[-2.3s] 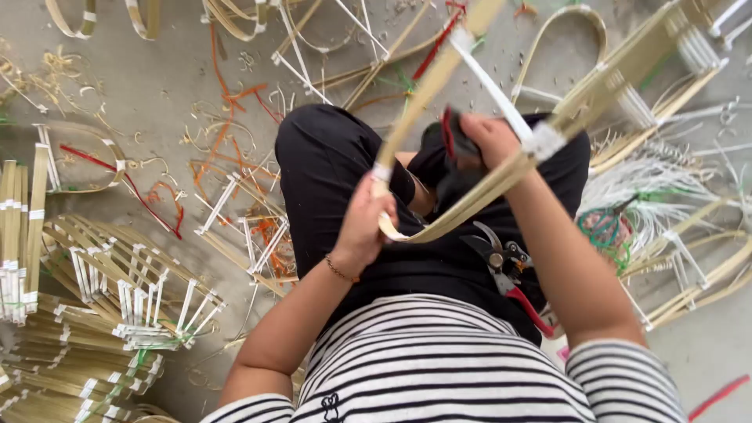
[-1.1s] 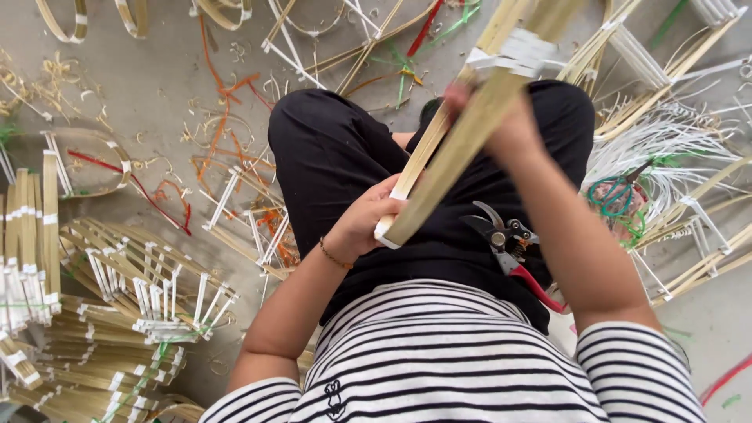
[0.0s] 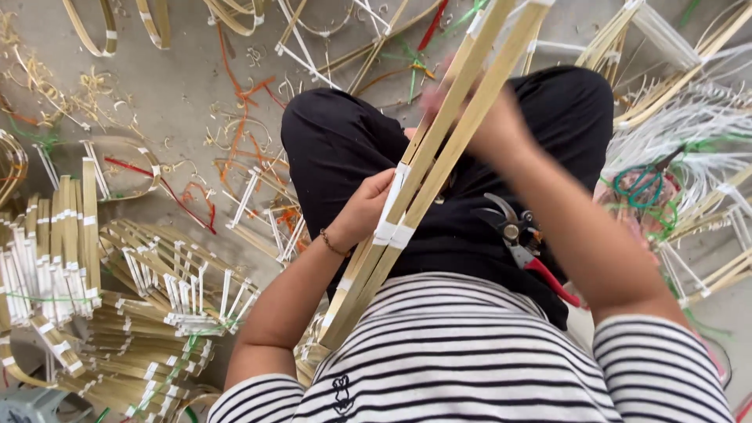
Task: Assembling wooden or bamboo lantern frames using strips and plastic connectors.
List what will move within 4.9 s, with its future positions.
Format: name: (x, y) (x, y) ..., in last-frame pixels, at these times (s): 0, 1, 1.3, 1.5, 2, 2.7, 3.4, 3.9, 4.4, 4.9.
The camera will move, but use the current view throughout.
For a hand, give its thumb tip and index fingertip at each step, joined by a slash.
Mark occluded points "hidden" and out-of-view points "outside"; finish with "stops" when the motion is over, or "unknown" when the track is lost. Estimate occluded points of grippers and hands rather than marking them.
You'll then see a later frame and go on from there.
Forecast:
U-shaped bamboo frame with white crossbars: (409, 190) (397, 182) (434, 193) (438, 195) (465, 141) (458, 165) (459, 166) (343, 226) (378, 296) (385, 302)
dark gray cloth with red trim: (447, 100) (434, 181) (473, 104) (457, 132) (614, 213) (620, 213) (627, 213) stops
red-handled pruning shears: (517, 244) (517, 244) (517, 244) (517, 244) (517, 244) (517, 244) (517, 244) (517, 244) (549, 225) (522, 231)
left hand: (405, 185)/(418, 189) (395, 181)/(410, 179) (416, 195)/(424, 209) (417, 192)/(429, 207) (409, 122)/(420, 135) (369, 103)/(383, 58) (377, 66)/(359, 20) (398, 120)/(412, 104) (453, 189)/(477, 171) (465, 193)/(482, 178)
right hand: (424, 110)/(442, 72) (420, 151)/(410, 159) (462, 93)/(478, 59) (452, 133)/(487, 78) (623, 187)/(641, 155) (571, 138)/(559, 98) (560, 149)/(557, 99) (543, 294)/(560, 242) (540, 290)/(530, 231) (527, 284)/(528, 207)

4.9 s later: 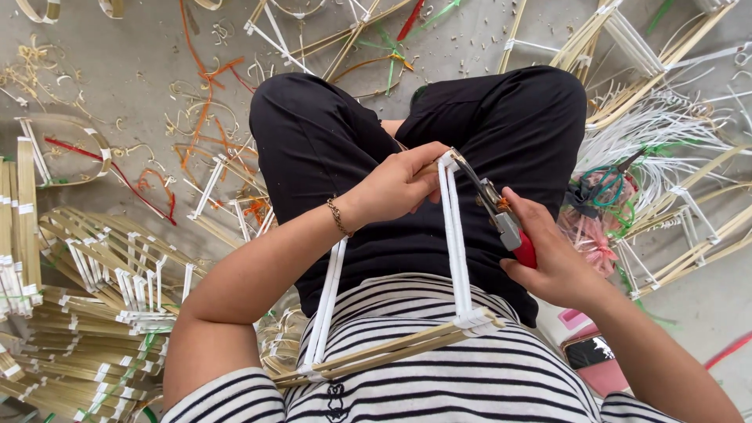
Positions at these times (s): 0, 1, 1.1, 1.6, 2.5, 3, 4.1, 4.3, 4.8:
U-shaped bamboo frame with white crossbars: (364, 288) (365, 265) (364, 262) (338, 199) (366, 293) (373, 292) (363, 267) (347, 183) (262, 71)
red-handled pruning shears: (499, 214) (486, 198) (485, 195) (526, 111) (511, 220) (513, 220) (515, 153) (589, 148) (560, 212)
left hand: (443, 176)/(460, 161) (440, 166)/(456, 156) (439, 164)/(453, 158) (321, 38)/outside (446, 175)/(465, 158) (459, 183)/(476, 175) (445, 149)/(465, 138) (338, 94)/(323, 51) (183, 128)/(193, 126)
right hand: (504, 266)/(506, 189) (492, 224)/(489, 192) (493, 219)/(489, 187) (478, 177)/(482, 124) (513, 272)/(508, 192) (514, 269)/(509, 195) (507, 202)/(509, 170) (563, 188)/(561, 154) (553, 211)/(566, 199)

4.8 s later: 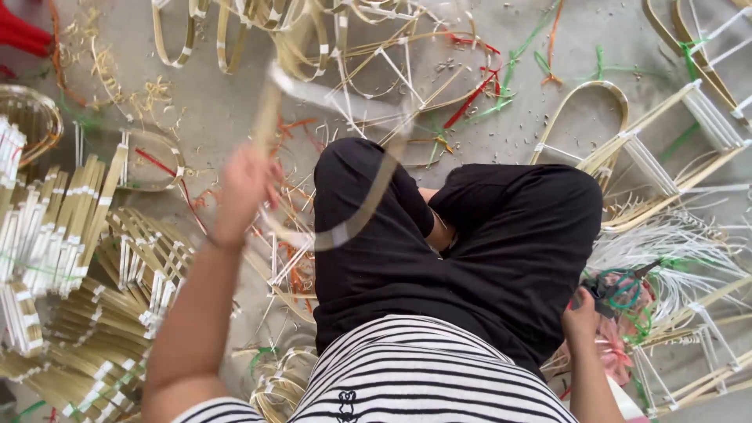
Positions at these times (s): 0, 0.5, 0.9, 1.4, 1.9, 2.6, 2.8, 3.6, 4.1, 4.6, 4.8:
U-shaped bamboo frame with white crossbars: (652, 162) (652, 162) (697, 147) (644, 86) (491, 176) (456, 211) (519, 218) hidden hidden hidden hidden
U-shaped bamboo frame with white crossbars: hidden hidden hidden (660, 161) (660, 161) (660, 161) (660, 161) (660, 161) (679, 156) outside (593, 58)
red-handled pruning shears: (576, 300) (557, 261) hidden hidden hidden hidden hidden hidden hidden hidden hidden
left hand: (263, 155)/(270, 155) (360, 155)/(357, 126) (361, 166)/(355, 144) (437, 115)/(468, 124) (400, 143)/(412, 171) (385, 174)/(399, 202) (410, 230)/(414, 227) outside (369, 141)/(361, 122) (399, 139)/(392, 126) (455, 92)/(483, 104)
right hand: (568, 297)/(582, 288) (546, 272)/(575, 254) (586, 222)/(592, 215) (530, 252)/(546, 244) (610, 188)/(617, 145) (544, 220)/(552, 188) (597, 207)/(601, 176) (647, 201)/(653, 179) (571, 214)/(578, 204) (716, 193)/(720, 191) (520, 234)/(529, 218)

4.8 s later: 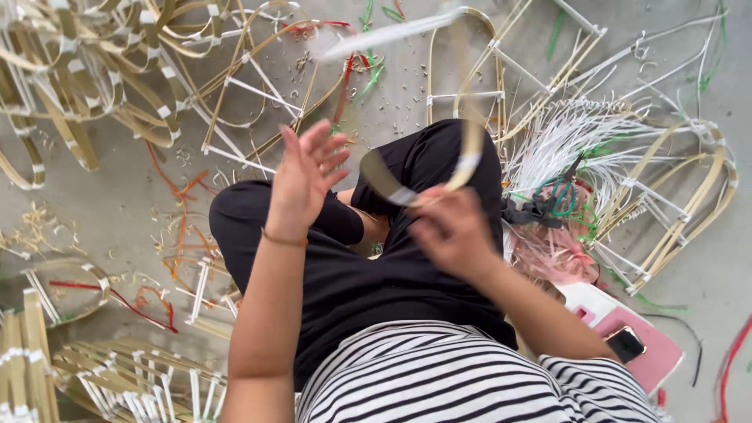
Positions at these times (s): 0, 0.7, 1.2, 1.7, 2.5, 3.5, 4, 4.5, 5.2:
U-shaped bamboo frame with white crossbars: (394, 47) (334, 214) (330, 242) (331, 217) (370, 161) (340, 136) (371, 135) (334, 156) (376, 236)
dark gray cloth with red trim: (529, 211) (529, 211) (529, 211) (529, 211) (529, 211) (446, 156) (331, 197) (379, 201) (369, 151)
left hand: (290, 130)/(327, 124) (239, 212)/(271, 206) (251, 211)/(286, 212) (238, 206)/(287, 198) (356, 220)/(365, 206) (353, 233)/(356, 208) (351, 255)/(356, 227) (326, 273)/(336, 249) (344, 245)/(353, 259)
right hand: (417, 227)/(417, 211) (380, 198)/(384, 164) (357, 270)/(366, 217) (364, 230)/(382, 188) unknown

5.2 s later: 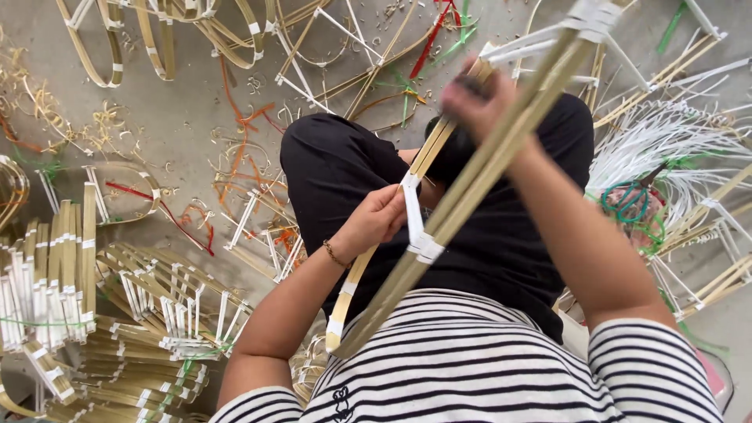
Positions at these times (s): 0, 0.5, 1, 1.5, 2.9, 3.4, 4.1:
U-shaped bamboo frame with white crossbars: (441, 194) (376, 136) (445, 184) (417, 196) (534, 122) (444, 186) (434, 210)
dark gray cloth with red trim: (464, 100) (465, 145) (460, 137) (440, 116) (618, 217) stops
left hand: (405, 194)/(410, 211) (320, 137)/(321, 126) (413, 188)/(422, 195) (411, 202)/(423, 203) (409, 186)/(405, 151) (350, 126)/(338, 73) (315, 137)/(329, 85)
right hand: (451, 92)/(465, 66) (475, 109)/(444, 122) (458, 125)/(449, 124) (450, 112)/(446, 106) (653, 171)/(649, 141) (533, 160)/(529, 107) (515, 243)/(514, 185)

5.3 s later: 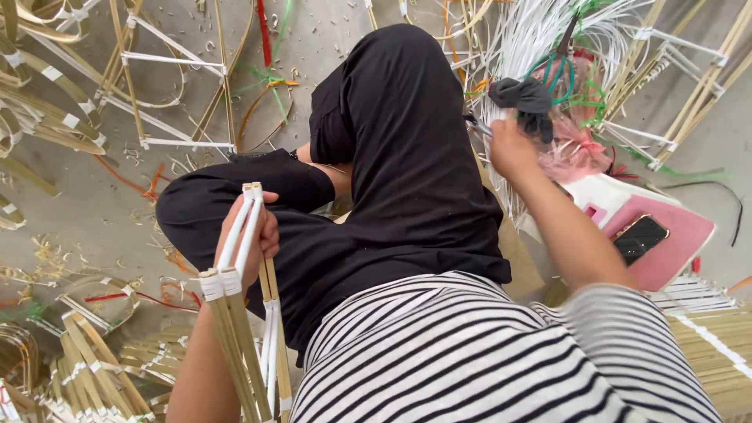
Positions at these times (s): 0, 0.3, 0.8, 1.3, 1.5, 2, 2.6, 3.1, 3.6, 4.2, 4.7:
U-shaped bamboo frame with white crossbars: (249, 311) (276, 325) (318, 350) (316, 360) (315, 360) (318, 351) (280, 273) (172, 225) hidden hidden hidden
U-shaped bamboo frame with white crossbars: (224, 130) (224, 130) (224, 130) (224, 130) (224, 130) (224, 130) (224, 130) (224, 130) (224, 130) outside (166, 131)
red-handled pruning shears: (479, 129) (527, 130) (450, 147) (403, 212) (401, 210) (400, 207) (442, 91) hidden hidden hidden hidden
left hand: (260, 204)/(274, 198) (290, 212)/(297, 186) (312, 216)/(317, 179) (319, 220)/(326, 194) (320, 221)/(325, 196) (328, 218)/(333, 189) (244, 203)/(219, 170) (129, 305)/(143, 291) (155, 196)/(120, 176) (205, 196)/(187, 185) (134, 189)/(182, 190)
right hand: (494, 140)/(498, 127) (558, 143)/(556, 125) (472, 193)/(468, 122) (432, 253)/(392, 191) (431, 244)/(390, 182) (430, 234)/(391, 176) (451, 156)/(427, 108) (472, 125)/(483, 105) (438, 80)/(438, 61) outside (346, 176)/(342, 152)

